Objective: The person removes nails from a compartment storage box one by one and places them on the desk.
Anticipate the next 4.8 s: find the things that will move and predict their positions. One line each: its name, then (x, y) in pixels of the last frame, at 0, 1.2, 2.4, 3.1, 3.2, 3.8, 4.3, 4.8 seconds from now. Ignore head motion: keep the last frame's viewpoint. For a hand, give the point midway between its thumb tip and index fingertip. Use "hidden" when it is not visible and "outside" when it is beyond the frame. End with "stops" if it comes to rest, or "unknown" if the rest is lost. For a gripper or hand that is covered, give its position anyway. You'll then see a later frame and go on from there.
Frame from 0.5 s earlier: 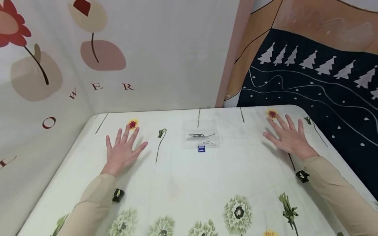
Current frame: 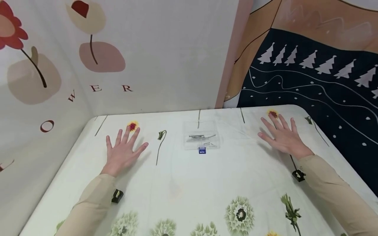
left hand: (137, 136) (185, 134) (186, 136) stops

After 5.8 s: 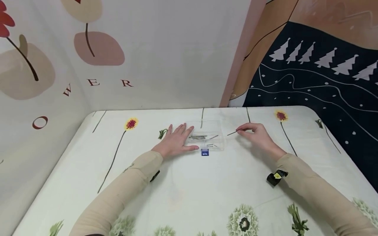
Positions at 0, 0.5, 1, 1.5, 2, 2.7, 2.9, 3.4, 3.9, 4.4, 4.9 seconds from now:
long metal nail: (233, 133) (241, 132) (247, 131) (252, 127) (253, 127) hidden hidden hidden (253, 127) stops
right hand: (233, 130) (240, 129) (247, 129) (252, 125) (251, 122) (239, 124) (234, 124) (222, 126) (212, 128) (201, 132) (196, 138)

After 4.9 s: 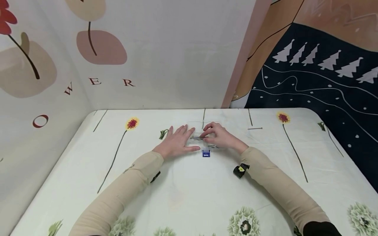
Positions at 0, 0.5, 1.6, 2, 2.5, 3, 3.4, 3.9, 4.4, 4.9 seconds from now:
long metal nail: hidden hidden (201, 138) (202, 137) (204, 135) (212, 134) (220, 133) (233, 134) (245, 133) (253, 132)
right hand: (197, 139) (195, 142) (196, 142) (195, 138) (198, 136) (207, 135) (214, 134) (227, 135) (241, 135) (249, 132)

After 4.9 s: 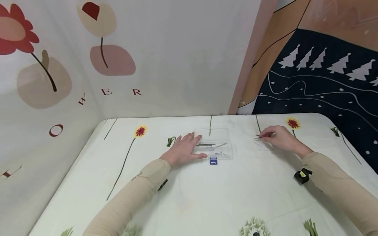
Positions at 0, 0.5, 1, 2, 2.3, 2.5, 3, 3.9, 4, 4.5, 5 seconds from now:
right hand: (257, 138) (261, 136) (256, 134) (221, 139) (215, 139) (214, 140) (213, 146) (213, 149) (213, 149) (214, 147) (215, 143)

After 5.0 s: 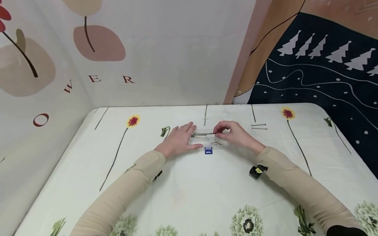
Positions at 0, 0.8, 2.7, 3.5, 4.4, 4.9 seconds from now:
long metal nail: (214, 133) (228, 134) (254, 125) hidden hidden (255, 128)
right hand: (210, 134) (221, 135) (249, 125) (241, 124) (221, 129) (212, 131)

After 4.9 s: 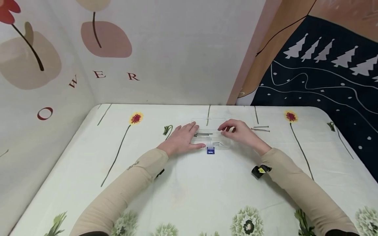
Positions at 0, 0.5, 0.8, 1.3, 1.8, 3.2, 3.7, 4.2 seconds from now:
long metal nail: hidden hidden hidden (203, 136) (202, 137) (219, 137) (227, 136) (236, 136)
right hand: (215, 131) (206, 135) (203, 137) (201, 139) (201, 138) (221, 137) (229, 137) (238, 136)

